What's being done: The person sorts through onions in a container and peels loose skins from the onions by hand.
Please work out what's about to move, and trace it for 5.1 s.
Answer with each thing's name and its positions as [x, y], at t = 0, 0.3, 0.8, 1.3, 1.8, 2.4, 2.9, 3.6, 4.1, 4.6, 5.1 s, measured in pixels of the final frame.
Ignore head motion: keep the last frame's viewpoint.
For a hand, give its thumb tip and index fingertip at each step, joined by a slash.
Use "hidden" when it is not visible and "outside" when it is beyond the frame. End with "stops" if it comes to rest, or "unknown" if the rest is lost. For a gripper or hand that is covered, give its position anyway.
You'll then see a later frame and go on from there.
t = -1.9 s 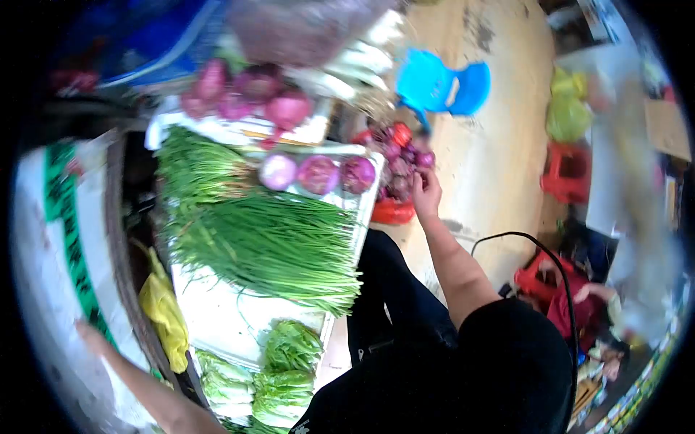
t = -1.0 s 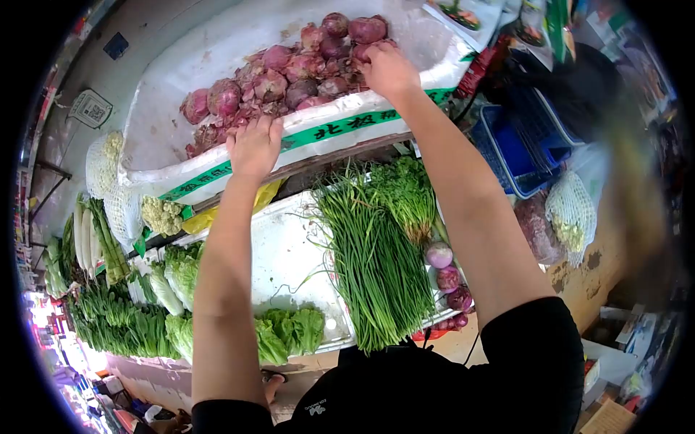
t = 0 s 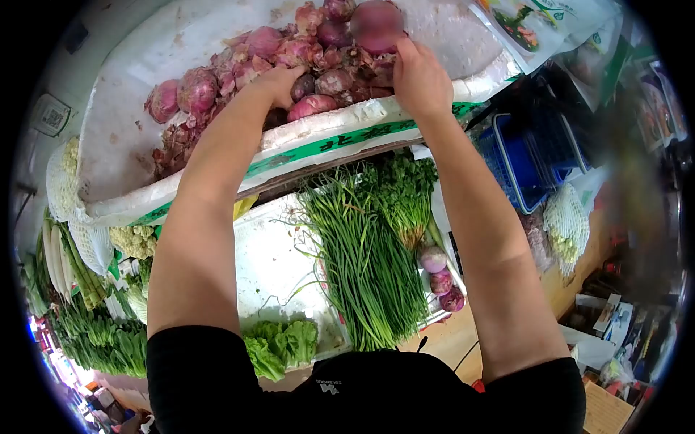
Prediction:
dark purple onion: [303, 86] [273, 56] [233, 75] [258, 84] [258, 83] [261, 85] [390, 195] [480, 299] [505, 275] [475, 307] [470, 292]
left hand: [289, 107]/[307, 68] [279, 71]/[270, 45] [223, 79]/[246, 65] [240, 92]/[250, 67] [235, 75]/[251, 71] [231, 69]/[258, 67] [266, 81]/[259, 74] [264, 80]/[243, 71] [262, 80]/[242, 73] [257, 78]/[240, 72] [253, 76]/[237, 72]
right hand: [402, 62]/[398, 46] [402, 61]/[399, 48] [361, 60]/[367, 42] [261, 88]/[282, 50] [277, 75]/[281, 55] [258, 121]/[279, 46] [352, 218]/[403, 169] [468, 298]/[485, 298] [492, 271]/[508, 272] [466, 303]/[482, 306] [456, 294]/[477, 291]

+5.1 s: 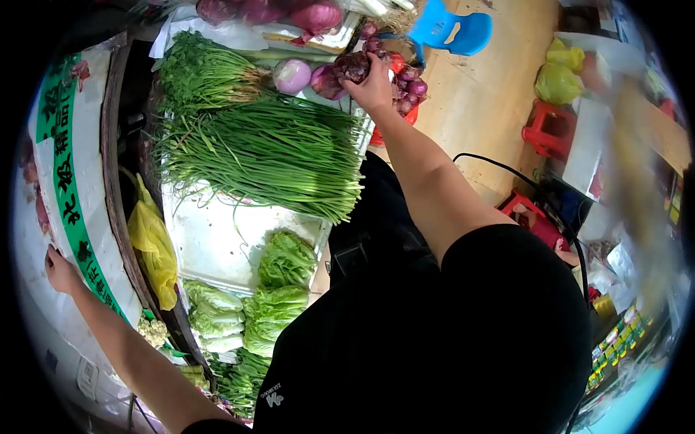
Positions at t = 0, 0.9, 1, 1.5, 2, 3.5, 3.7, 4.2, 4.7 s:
small clump of onion skins: hidden hidden hidden hidden hidden [47, 290] [39, 296] hidden [379, 310]
left hand: [50, 245]/[51, 248] [49, 255]/[47, 250] [49, 255]/[48, 249] [78, 271]/[75, 263] [94, 266]/[101, 266] [47, 301]/[46, 290] unknown

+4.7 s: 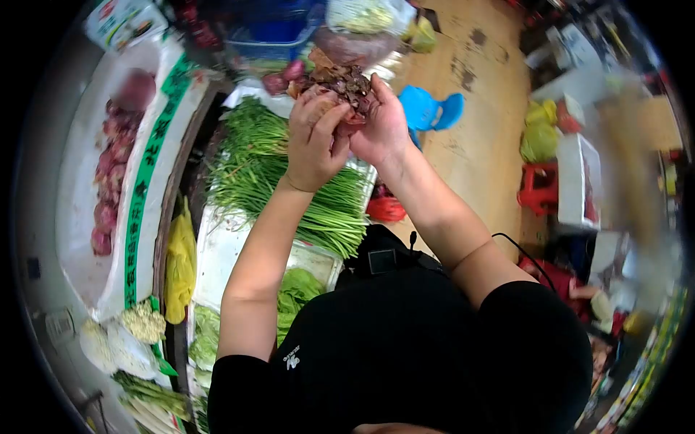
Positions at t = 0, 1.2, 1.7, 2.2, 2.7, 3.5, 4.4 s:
small clump of onion skins: [339, 91] [626, 190] hidden hidden hidden hidden hidden
left hand: [342, 127]/[344, 105] [446, 203]/[454, 196] [380, 215]/[384, 203] [162, 222]/[156, 210] [108, 249]/[103, 246] [129, 239]/[131, 246] [136, 160]/[122, 151]
right hand: [377, 76]/[337, 71] [615, 191]/[602, 189] [471, 175]/[465, 176] [348, 114]/[345, 110] [136, 118]/[133, 116] stops

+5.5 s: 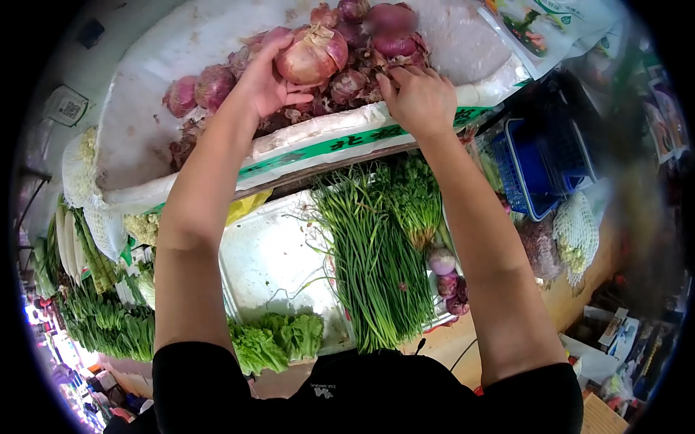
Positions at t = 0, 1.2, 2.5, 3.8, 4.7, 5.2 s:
large pinkish-orange onion: [312, 56] [279, 62] [322, 71] [208, 52] [188, 70] [188, 70]
left hand: [291, 37]/[311, 49] [242, 52]/[287, 58] [293, 60]/[301, 60] [144, 148]/[142, 138] [138, 152]/[138, 143] [140, 156]/[140, 143]
right hand: [385, 77]/[398, 79] [378, 39]/[409, 25] [318, 71]/[326, 51] [191, 62]/[194, 49] [193, 146]/[179, 144] [321, 104]/[311, 101]

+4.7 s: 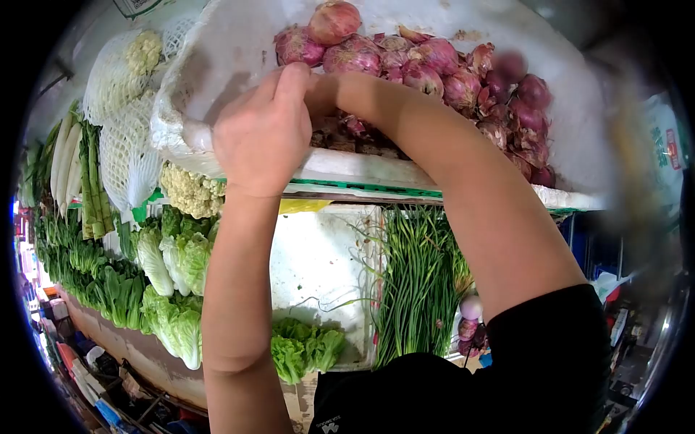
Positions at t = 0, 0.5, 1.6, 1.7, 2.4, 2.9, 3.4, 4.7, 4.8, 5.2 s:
left hand: [290, 91]/[301, 77] [289, 98]/[305, 79] [290, 92]/[306, 74] [292, 94]/[306, 75] [414, 149]/[446, 111] [454, 147]/[477, 125] [423, 143]/[428, 133] [400, 132]/[397, 125] [397, 133]/[397, 127] [375, 115]/[381, 102]
right hand: [299, 114]/[278, 102] [471, 146]/[456, 135] [451, 156]/[430, 147] [485, 144]/[470, 133] [548, 155]/[547, 150] stops

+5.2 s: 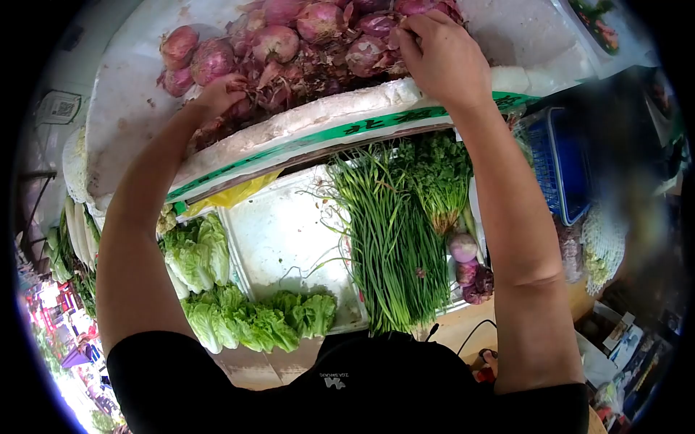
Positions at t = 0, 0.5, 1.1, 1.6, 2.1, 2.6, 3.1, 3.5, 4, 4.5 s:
large bunch of dry onion skins: hidden hidden hidden hidden [303, 87] [284, 67] [280, 66] [262, 49] [332, 101] [513, 326]
left hand: [242, 97]/[247, 82] [254, 91]/[262, 94] [297, 98]/[308, 96] [325, 103]/[328, 119] [296, 108]/[303, 113] [259, 66]/[268, 52] [258, 35]/[279, 27] [210, 45]/[232, 21] [279, 92]/[306, 72] [483, 302]/[509, 263]
right hand: [400, 31]/[406, 28] [404, 34]/[408, 30] [404, 32]/[406, 29] [404, 32]/[407, 29] [408, 32]/[411, 32] [402, 31]/[407, 28] [300, 115]/[300, 6] [270, 121]/[341, 20] [323, 204]/[360, 67] [482, 390]/[575, 326]

